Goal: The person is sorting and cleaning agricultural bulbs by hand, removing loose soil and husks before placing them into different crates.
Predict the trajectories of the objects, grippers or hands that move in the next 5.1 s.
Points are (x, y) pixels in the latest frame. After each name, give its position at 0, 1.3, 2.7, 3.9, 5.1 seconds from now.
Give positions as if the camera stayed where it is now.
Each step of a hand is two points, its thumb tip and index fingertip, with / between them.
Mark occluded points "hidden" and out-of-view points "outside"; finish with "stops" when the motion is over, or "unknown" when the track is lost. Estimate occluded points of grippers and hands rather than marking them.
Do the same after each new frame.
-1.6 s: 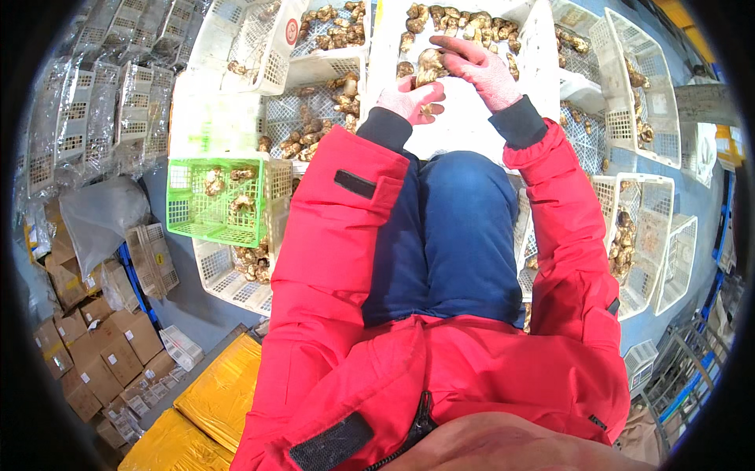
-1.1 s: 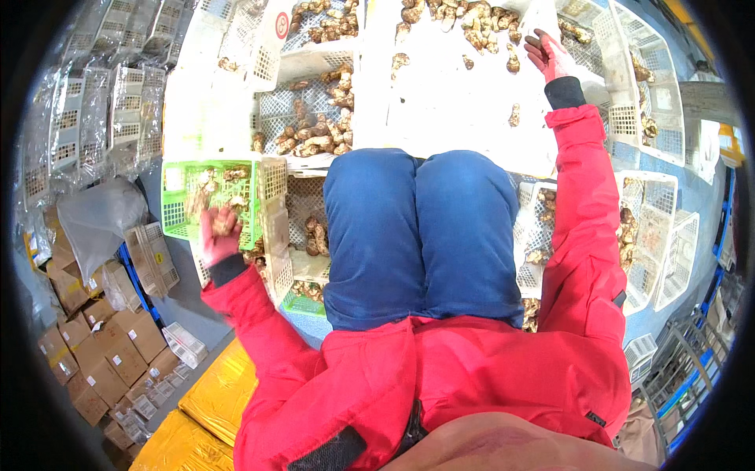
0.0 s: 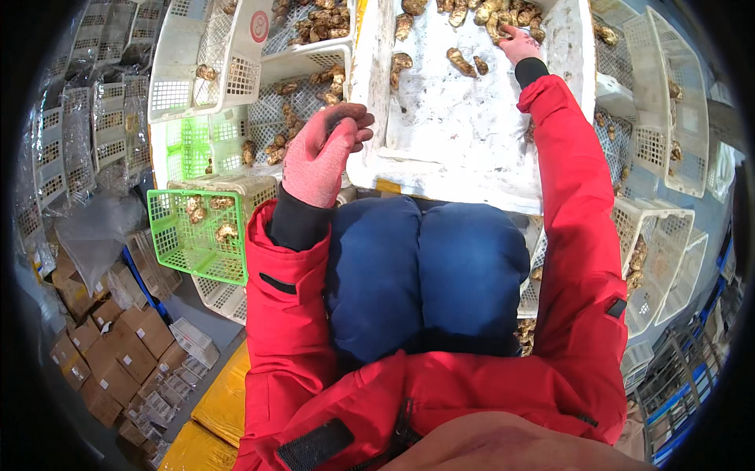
brown mushroom with thick stem: (500, 26) (324, 125) (576, 256) hidden hidden
mottled brown mushroom: hidden hidden hidden (509, 44) (447, 105)
left hand: (347, 122)/(357, 109) (323, 131)/(332, 115) (372, 75)/(400, 67) (381, 130)/(424, 124) (415, 105)/(457, 131)
right hand: (497, 39)/(500, 27) (463, 77)/(440, 49) (572, 284)/(580, 258) (504, 52)/(518, 39) (476, 143)/(445, 73)

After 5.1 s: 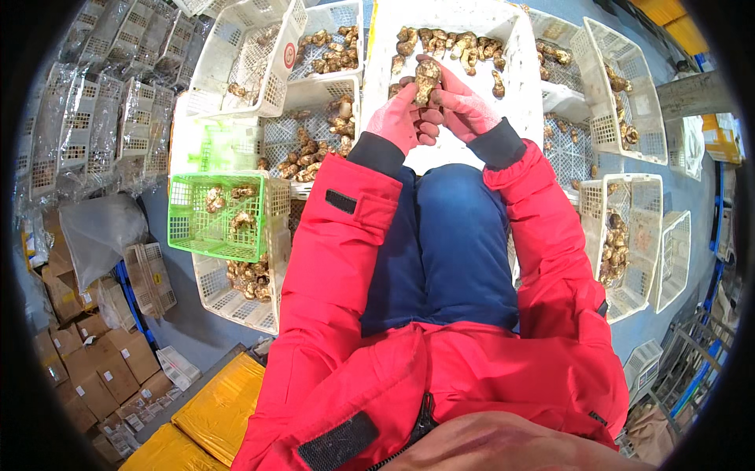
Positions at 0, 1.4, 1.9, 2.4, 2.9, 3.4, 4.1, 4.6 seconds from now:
mottled brown mushroom: (426, 80) (558, 269) hidden hidden hidden hidden hidden hidden
slender pale mushroom: hidden hidden hidden hidden (464, 65) (470, 65) (438, 96) (261, 185)
left hand: (407, 83)/(434, 101) (382, 88)/(398, 97) (392, 86)/(407, 94) (400, 85)/(418, 91) (406, 98)/(426, 114) (435, 87)/(433, 79) (427, 83)/(438, 87) (235, 191)/(246, 179)
right hand: (444, 92)/(423, 64) (539, 283)/(538, 277) (485, 113)/(480, 105) (524, 129)/(514, 123) (467, 77)/(473, 64) (485, 57)/(472, 61) (479, 95)/(460, 91) (517, 112)/(503, 109)

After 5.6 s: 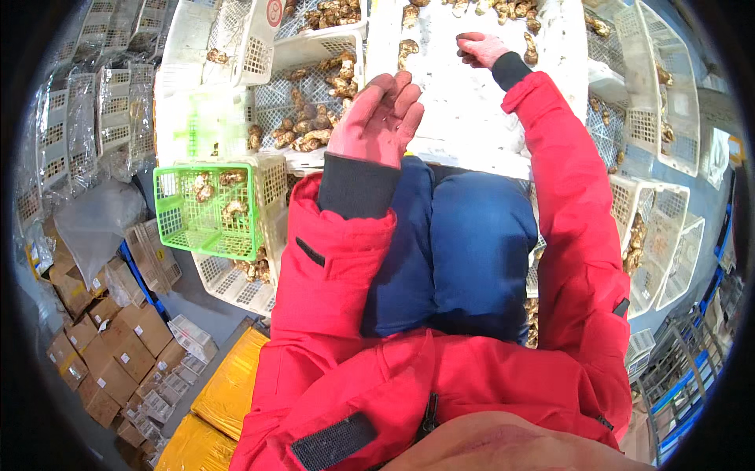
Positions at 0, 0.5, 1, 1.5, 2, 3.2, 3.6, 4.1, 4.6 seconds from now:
brown-capped mushroom with long thin stem: (407, 49) (413, 46) (448, 66) (422, 43) (429, 46) (413, 57) (406, 53) (419, 43) (533, 21)
left hand: (369, 86)/(389, 76) (402, 88)/(421, 87) (446, 77)/(449, 81) (425, 65)/(425, 60) (424, 58)/(441, 58) (436, 69)/(443, 66) (423, 57)/(445, 52) (424, 61)/(444, 55) (439, 72)/(456, 75)
right hand: (460, 40)/(455, 37) (422, 48)/(415, 32) (469, 70)/(446, 32) (469, 96)/(454, 75) (467, 74)/(435, 82) (512, 31)/(502, 15) (465, 82)/(440, 95) (455, 90)/(442, 77) (546, 50)/(525, 46)

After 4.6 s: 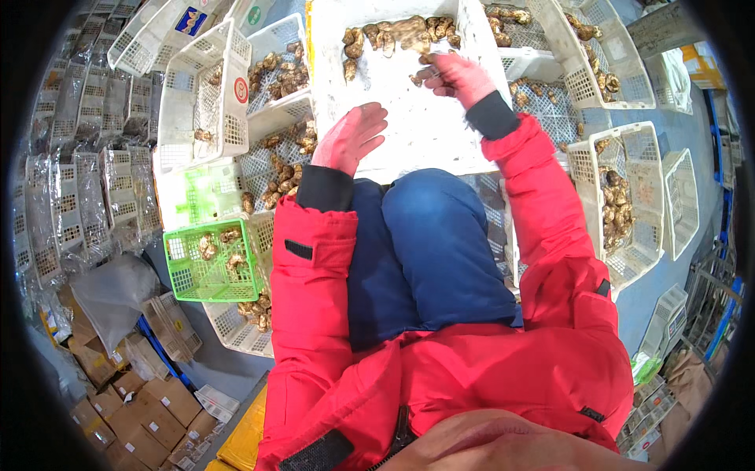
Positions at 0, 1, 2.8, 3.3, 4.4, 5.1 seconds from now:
stout knobbly mushroom: (350, 71) (350, 71) (390, 111) (407, 95) (371, 118) (369, 117)
left hand: (352, 108)/(375, 107) (350, 115)/(379, 118) (347, 96)/(353, 91) (349, 99)/(361, 95) (353, 100)/(353, 89) (350, 101)/(352, 91)
right hand: (442, 57)/(429, 62) (368, 72)/(371, 63) (406, 111)/(393, 89) (431, 91)/(409, 80) (407, 113)/(399, 105) (407, 112)/(396, 97)

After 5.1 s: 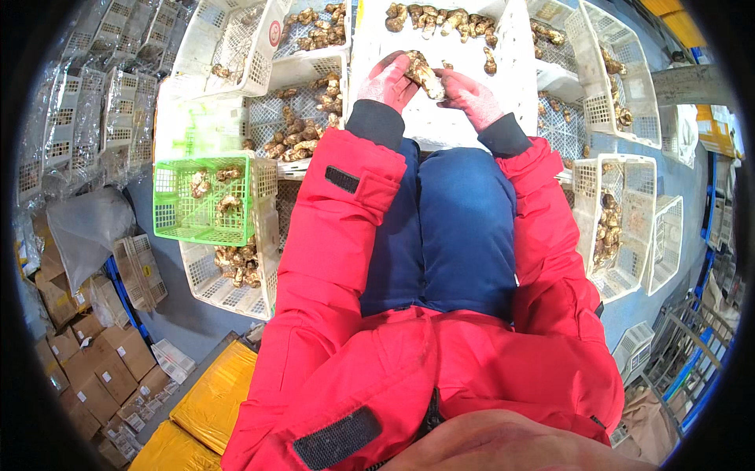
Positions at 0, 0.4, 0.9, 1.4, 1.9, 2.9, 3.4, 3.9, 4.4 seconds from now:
stout knobbly mushroom: (423, 74) (414, 70) (415, 70) (424, 78) (435, 84) hidden hidden hidden hidden
large mushroom with broad brown cap: hidden hidden hidden hidden hidden hidden (455, 8) (441, 4) outside
left hand: (401, 59)/(402, 52) (394, 59)/(395, 52) (399, 58)/(397, 50) (407, 61)/(406, 54) (420, 63)/(420, 59) (215, 287)/(214, 281) (405, 85)/(414, 75) (429, 93)/(434, 90) (424, 70)/(431, 73)
right hand: (451, 83)/(442, 69) (473, 72)/(459, 72) (473, 74)/(460, 73) (436, 94)/(430, 63) (456, 76)/(443, 68) (455, 85)/(446, 79) (488, 57)/(482, 55) (440, 34)/(456, 41) (454, 26)/(454, 29)

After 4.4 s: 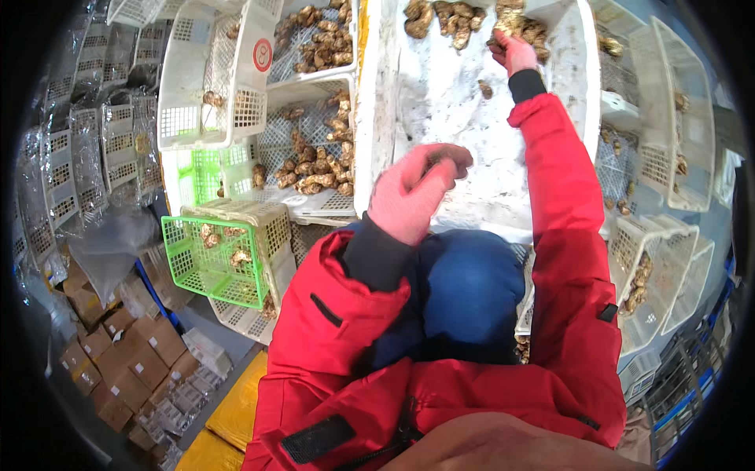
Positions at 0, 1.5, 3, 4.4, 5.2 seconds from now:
large mushroom with broad brown cap: (510, 18) outside outside outside (401, 387)
left hand: (449, 166)/(461, 156) (455, 134)/(449, 111) (475, 157)/(470, 129) (424, 134)/(424, 104) (371, 103)/(413, 84)
right hand: (495, 33)/(496, 36) (478, 169)/(471, 138) (486, 144)/(464, 106) (504, 142)/(476, 110) (475, 159)/(456, 135)

